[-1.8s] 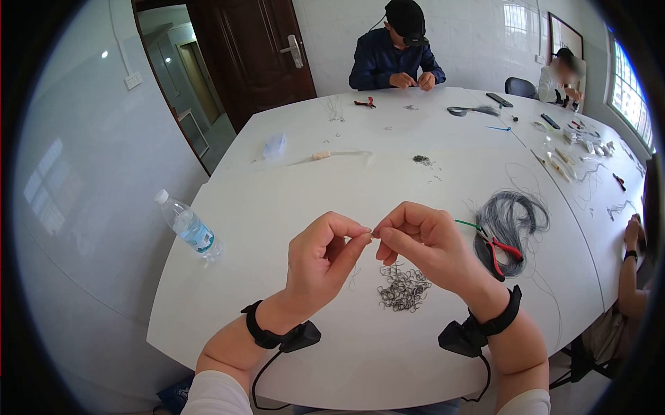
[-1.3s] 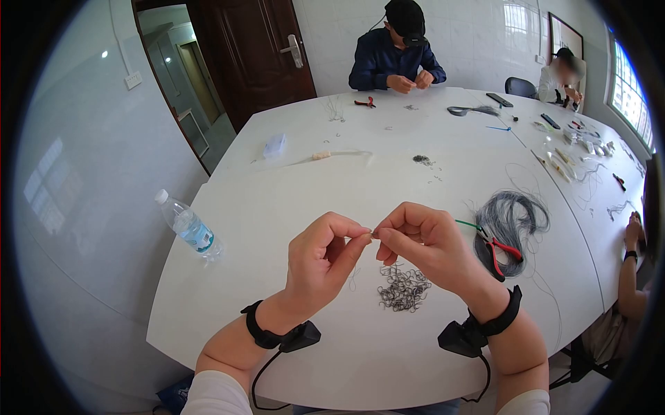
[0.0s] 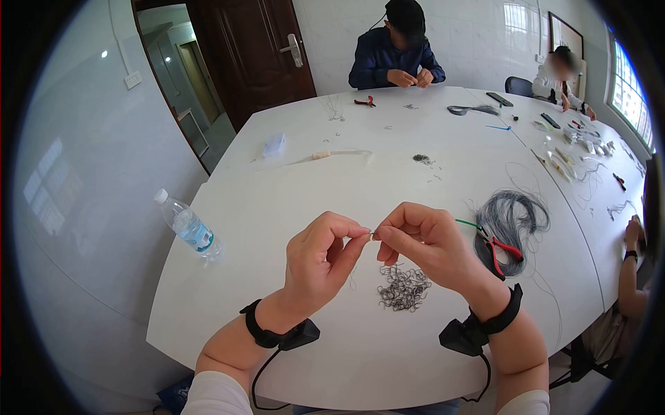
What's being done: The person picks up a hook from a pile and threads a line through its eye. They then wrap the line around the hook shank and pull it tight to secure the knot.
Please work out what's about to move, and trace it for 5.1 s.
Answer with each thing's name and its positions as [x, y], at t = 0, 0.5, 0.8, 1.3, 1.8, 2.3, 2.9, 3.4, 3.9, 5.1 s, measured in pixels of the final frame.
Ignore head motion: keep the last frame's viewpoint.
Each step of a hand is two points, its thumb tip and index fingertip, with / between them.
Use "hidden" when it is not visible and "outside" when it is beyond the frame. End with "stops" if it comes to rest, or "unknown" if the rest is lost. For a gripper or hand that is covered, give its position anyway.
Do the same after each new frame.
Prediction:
small metal fishing hook: [372, 233] [377, 240] [375, 242] [376, 243] [373, 235] [374, 235] [335, 290] [340, 304] stops
thin gray fishing line: [353, 277] [358, 283] [359, 282] [361, 281] [366, 272] [366, 273] [331, 302] [358, 275] stops
left hand: [361, 234]/[358, 235] [362, 237]/[365, 239] [362, 238]/[364, 242] [362, 240]/[361, 243] [360, 238]/[357, 236] [360, 238]/[358, 235] [325, 288]/[322, 288] [327, 303]/[329, 299] [328, 304]/[330, 299] unknown
right hand: [383, 229]/[380, 241] [386, 234]/[383, 243] [386, 234]/[380, 246] [390, 236]/[381, 247] [387, 236]/[381, 243] [385, 240]/[384, 245] [350, 299]/[342, 296] [349, 305]/[342, 309] stops

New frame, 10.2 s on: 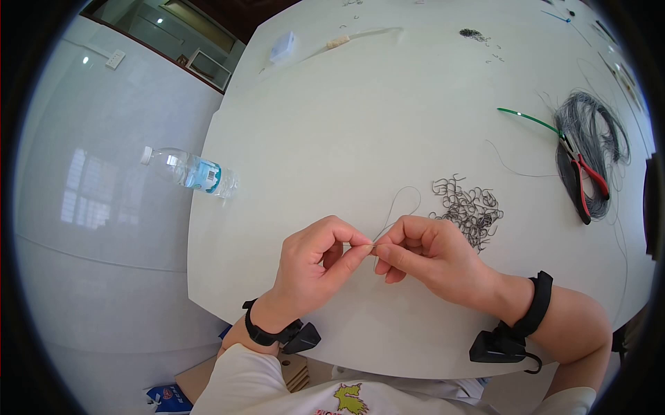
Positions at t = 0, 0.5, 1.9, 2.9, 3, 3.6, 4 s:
small metal fishing hook: [374, 245] [375, 244] [346, 226] [353, 223] [358, 236] [352, 228] [335, 211]
thin gray fishing line: [398, 199] [399, 199] [375, 236] [386, 234] [386, 246] [382, 235] [392, 219]
short thin strand of line: hidden hidden [413, 252] [502, 254] [512, 254] stops
right hand: [383, 247]/[378, 258] [382, 248]/[380, 258] [435, 245]/[441, 243] [465, 208]/[457, 177] [407, 270]/[398, 231] [426, 248]/[427, 251] [483, 232]/[480, 233]

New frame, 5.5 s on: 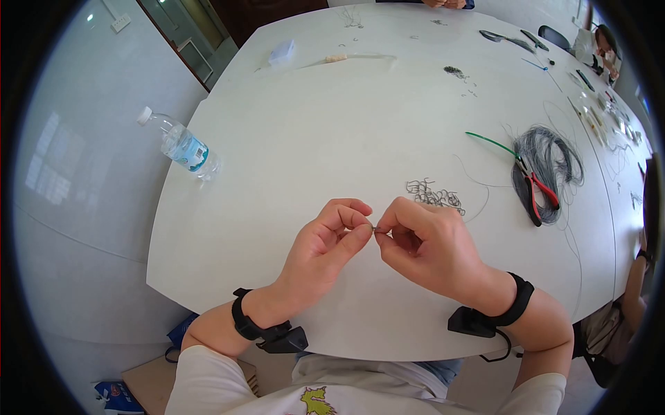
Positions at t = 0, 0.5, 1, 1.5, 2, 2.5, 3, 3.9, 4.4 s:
small metal fishing hook: [374, 228] [348, 203] [334, 190] [365, 222] [366, 222] [369, 226] [368, 232] [366, 234] [370, 228]
thin gray fishing line: [378, 231] [368, 208] [366, 208] [369, 204] [376, 234] [359, 252] [359, 255] [357, 254] [358, 260]
left hand: [365, 230]/[366, 235] [339, 206]/[341, 209] [325, 194]/[327, 200] [350, 226]/[347, 223] [352, 226]/[347, 224] [350, 226]/[348, 214] [356, 239]/[358, 229] [353, 237]/[351, 235] [357, 240]/[360, 224]
right hand: [386, 240]/[393, 233] [396, 221]/[408, 225] [413, 231]/[424, 232] [389, 239]/[395, 226] [416, 208]/[414, 177] [389, 234]/[390, 234] [389, 235]/[387, 232] [379, 240]/[382, 236] [382, 240]/[381, 237]

